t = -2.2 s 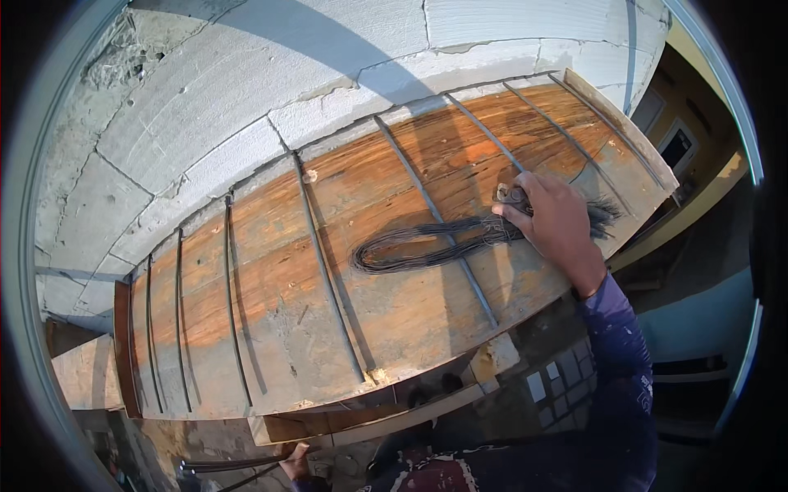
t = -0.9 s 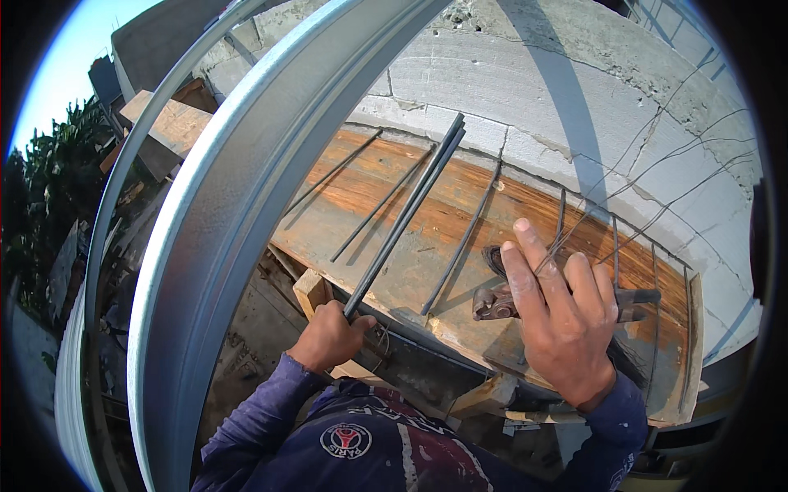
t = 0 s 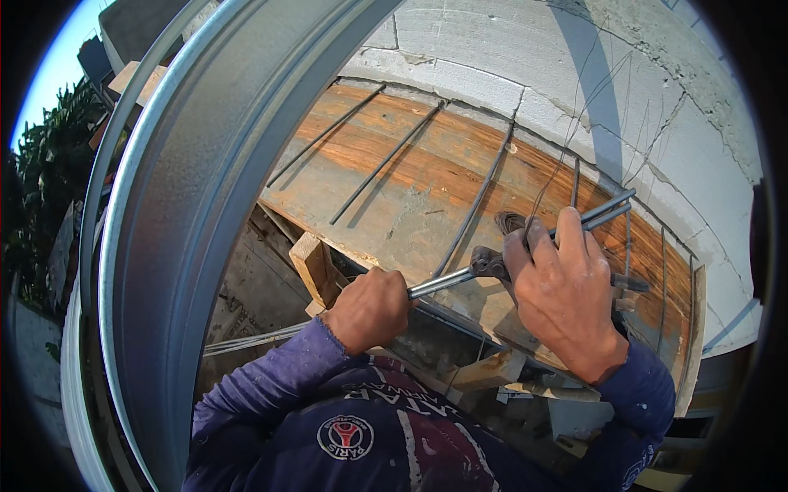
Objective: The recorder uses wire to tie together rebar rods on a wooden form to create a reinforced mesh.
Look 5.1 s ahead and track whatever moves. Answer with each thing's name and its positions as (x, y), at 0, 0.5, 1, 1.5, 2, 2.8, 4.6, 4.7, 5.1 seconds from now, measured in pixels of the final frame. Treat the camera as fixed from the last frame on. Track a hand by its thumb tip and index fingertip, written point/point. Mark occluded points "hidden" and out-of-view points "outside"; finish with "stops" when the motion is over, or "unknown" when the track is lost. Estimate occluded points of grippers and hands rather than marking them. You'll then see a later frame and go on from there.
metal cutting pincers: (523, 268) (579, 280) (656, 299) (659, 286) (652, 268) hidden hidden hidden (654, 477)
long steel rebar rod: (400, 295) (440, 272) (473, 193) (484, 164) (527, 183) (541, 157) (485, 173) (489, 176) (504, 189)
pair of long steel rebar rods: (400, 293) (434, 269) (462, 184) (477, 164) (511, 184) (526, 154) (506, 154) stops
thin strands of tie wire: (569, 141) (639, 176) (669, 215) (666, 212) (662, 208) hidden hidden hidden hidden
left hand: (414, 300)/(390, 303) (437, 277)/(432, 269) (558, 240)/(558, 229) (586, 228)/(586, 218) (451, 156)/(446, 134) (534, 165)/(519, 143) (478, 177)/(476, 167) (481, 170)/(476, 164) (483, 175)/(480, 174)
right hand: (526, 256)/(529, 242) (580, 299)/(602, 265) (644, 303)/(669, 291) (647, 284)/(669, 277) (637, 270)/(659, 262) unknown

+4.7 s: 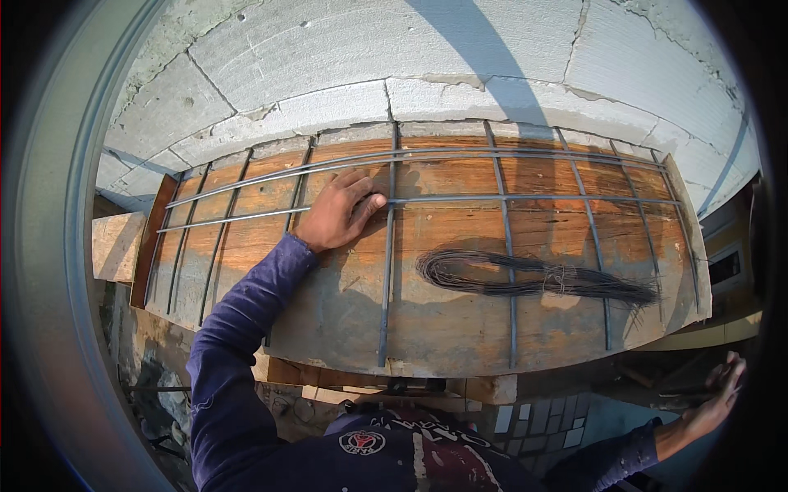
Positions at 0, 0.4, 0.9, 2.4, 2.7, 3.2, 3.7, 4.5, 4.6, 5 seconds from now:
metal cutting pincers: hidden (694, 415) (674, 454) (684, 438) (672, 453) (653, 462) (649, 440) (624, 378) (629, 372) (628, 365)
long steel rebar rod: (394, 200) (416, 205) (409, 216) (449, 210) (443, 231) (455, 290) (448, 319) (416, 364) stops
thin strands of tie wire: hidden hidden hidden (710, 400) hidden (651, 490) (642, 484) (653, 414) (659, 406) (662, 398)
left hand: (382, 200)/(374, 193) (386, 205)/(383, 204) (391, 193)/(387, 188) (433, 215)/(440, 194) (435, 237)/(431, 229) (430, 294)/(435, 286) (420, 322)/(432, 314) (463, 386)/(475, 370) stops

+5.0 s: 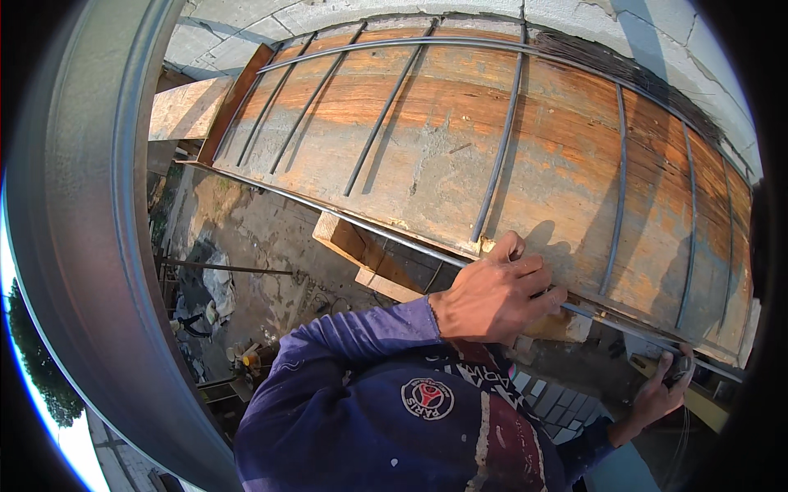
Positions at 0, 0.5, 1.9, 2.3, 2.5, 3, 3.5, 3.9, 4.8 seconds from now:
metal cutting pincers: (674, 369) (670, 364) (647, 335) (657, 352) (672, 363) (687, 348) (689, 342) (685, 335) (685, 356)
long steel rebar rod: (486, 272) (482, 264) (594, 293) (592, 290) (596, 293) (611, 288) (631, 288) (575, 265) (486, 239)
thin strands of tie wire: (683, 424) (682, 427) (675, 402) (668, 405) (666, 408) (691, 392) (681, 410) (690, 396) hidden
left hand: (538, 308)/(560, 293) (529, 300)/(554, 284) (603, 263)/(629, 268) (668, 298)/(683, 307) (664, 303)/(675, 303) (663, 300)/(674, 299) (632, 296)/(637, 283) (620, 288)/(636, 272) (388, 211)/(388, 197)
right hand: (671, 353)/(682, 347) (665, 347)/(676, 340) (634, 316)/(655, 313) (644, 322)/(668, 323) (666, 331)/(682, 332) (681, 316)/(688, 319) (683, 312)/(690, 314) (682, 309)/(690, 309) (697, 323)/(700, 319)

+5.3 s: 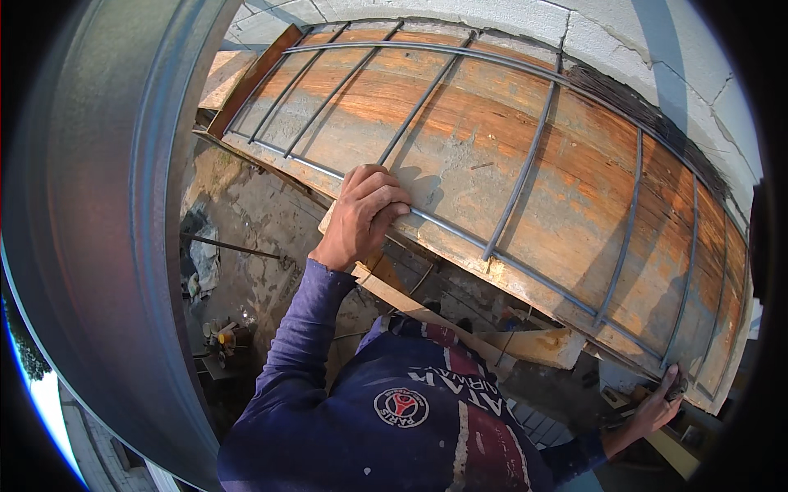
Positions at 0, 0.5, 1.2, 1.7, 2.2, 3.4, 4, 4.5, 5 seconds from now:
metal cutting pincers: (653, 397) (652, 396) (666, 386) (653, 436) outside (702, 288) stops
long steel rebar rod: (492, 251) (492, 253) (530, 273) (562, 290) stops
thin strands of tie wire: hidden hidden hidden hidden (570, 474) (591, 418) outside (523, 488) (570, 420)
left hand: (404, 210)/(404, 200) (399, 211)/(399, 197) (392, 209)/(396, 200) (509, 288)/(512, 255) (569, 460)/(586, 470) (572, 416)/(574, 419) (540, 439)/(545, 441) (530, 418)/(537, 421) (577, 371)/(576, 390)
right hand: (675, 367)/(678, 364) (673, 363)/(680, 359) (669, 359)/(676, 359) (661, 408)/(663, 408) outside/(560, 487) (652, 396)/(663, 380) outside (528, 437)/(548, 430) (565, 425)/(566, 423)

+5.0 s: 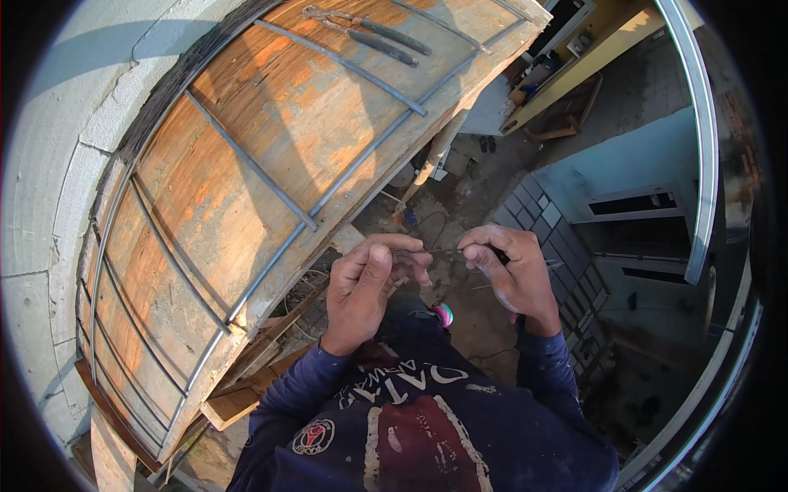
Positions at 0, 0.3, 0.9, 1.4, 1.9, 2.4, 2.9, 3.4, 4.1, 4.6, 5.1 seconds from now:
long steel rebar rod: (271, 263) (271, 263) (266, 273) (274, 266) (271, 277) (277, 275) (287, 243) (373, 122) (264, 268) stops
thin strands of tie wire: (456, 251) (447, 248) (370, 211) (349, 209) (373, 201) (367, 201) (330, 215) stops
left hand: (380, 249)/(414, 244) (379, 248)/(411, 247) (296, 245)/(282, 221) (305, 236)/(296, 229) (327, 231)/(308, 216) (321, 233)/(310, 218) (276, 245)/(279, 240) (268, 241)/(264, 225) (286, 234)/(288, 219) (290, 229)/(292, 209) (292, 227)/(292, 209)
right hand: (466, 251)/(466, 247) (460, 251)/(461, 247) (399, 209)/(393, 200) (373, 212)/(367, 203) (388, 197)/(380, 194) (387, 201)/(377, 192) (354, 230)/(351, 212) (325, 227)/(324, 212) (357, 208)/(355, 202) (356, 208)/(354, 200) (355, 214)/(350, 205)

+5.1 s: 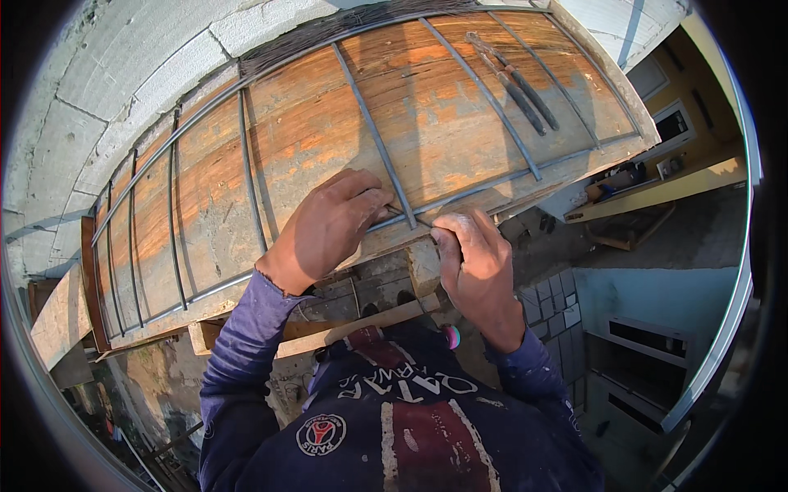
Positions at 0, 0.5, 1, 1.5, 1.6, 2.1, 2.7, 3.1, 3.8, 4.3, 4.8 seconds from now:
thin strands of tie wire: (424, 223) (426, 225) (424, 225) (422, 225) (423, 225) (425, 227) (426, 227) (426, 226) (419, 216) (420, 212) (417, 204)
left hand: (381, 213)/(390, 198) (377, 207)/(390, 188) (375, 206)/(384, 192) (363, 214)/(371, 198) (363, 216)/(375, 197) (371, 209)/(379, 194) (374, 208)/(375, 192) (371, 214)/(374, 192) (382, 211)/(381, 191) (411, 215)/(397, 187) (410, 215)/(400, 180)
right hand: (442, 231)/(443, 222) (445, 236)/(448, 224) (440, 235)/(450, 232) (437, 236)/(450, 233) (437, 237)/(451, 232) (446, 240)/(449, 220) (445, 243)/(455, 230) (445, 238)/(454, 229) (442, 238)/(431, 205) (449, 226)/(432, 206) (443, 213)/(449, 202)

